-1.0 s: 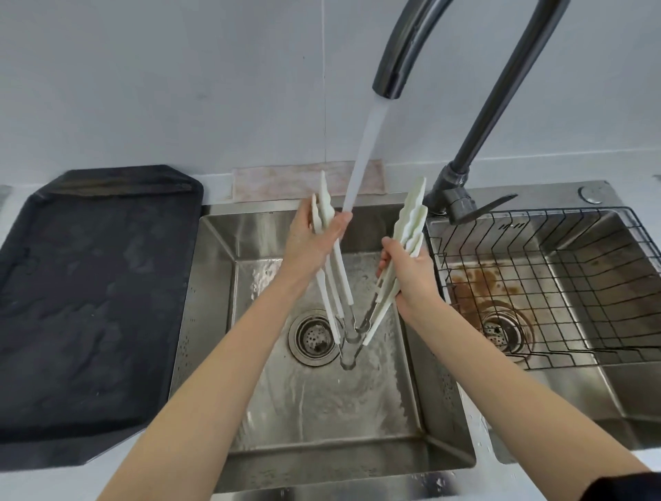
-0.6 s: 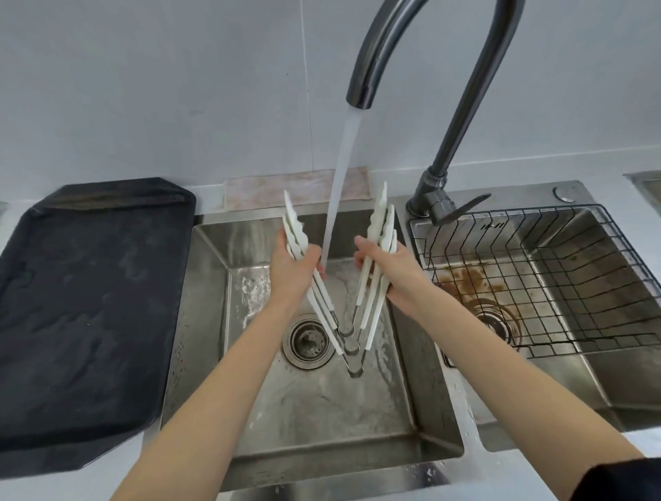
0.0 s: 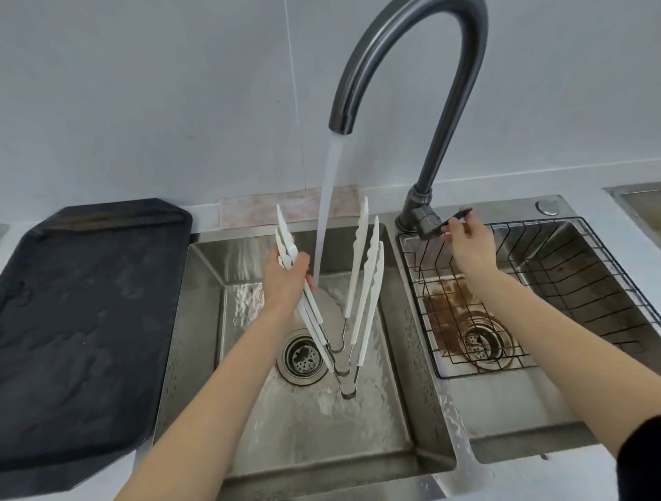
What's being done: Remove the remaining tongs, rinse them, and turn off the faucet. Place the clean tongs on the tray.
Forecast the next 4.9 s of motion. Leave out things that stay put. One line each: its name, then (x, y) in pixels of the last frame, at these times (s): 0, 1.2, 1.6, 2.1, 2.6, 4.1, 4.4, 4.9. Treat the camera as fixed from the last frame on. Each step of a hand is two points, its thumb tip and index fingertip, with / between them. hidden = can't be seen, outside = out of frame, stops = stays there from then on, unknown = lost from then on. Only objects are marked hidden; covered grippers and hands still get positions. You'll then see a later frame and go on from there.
bunch of white tongs: (311, 308) (296, 314) (300, 270) (285, 302) (259, 300) (86, 304) (83, 307) (68, 289)
left hand: (302, 257)/(297, 242) (297, 257)/(289, 239) (329, 275)/(326, 258) (307, 278)/(311, 294) (281, 283)/(283, 278) (110, 291)/(104, 287) (112, 293)/(102, 284) (97, 317)/(78, 293)
right hand: (454, 216)/(452, 211) (329, 283)/(342, 272) (345, 246)/(349, 248) (334, 284)/(336, 288) (307, 293)/(314, 288) (132, 284)/(148, 289) (137, 262)/(156, 270) (128, 333)/(148, 298)

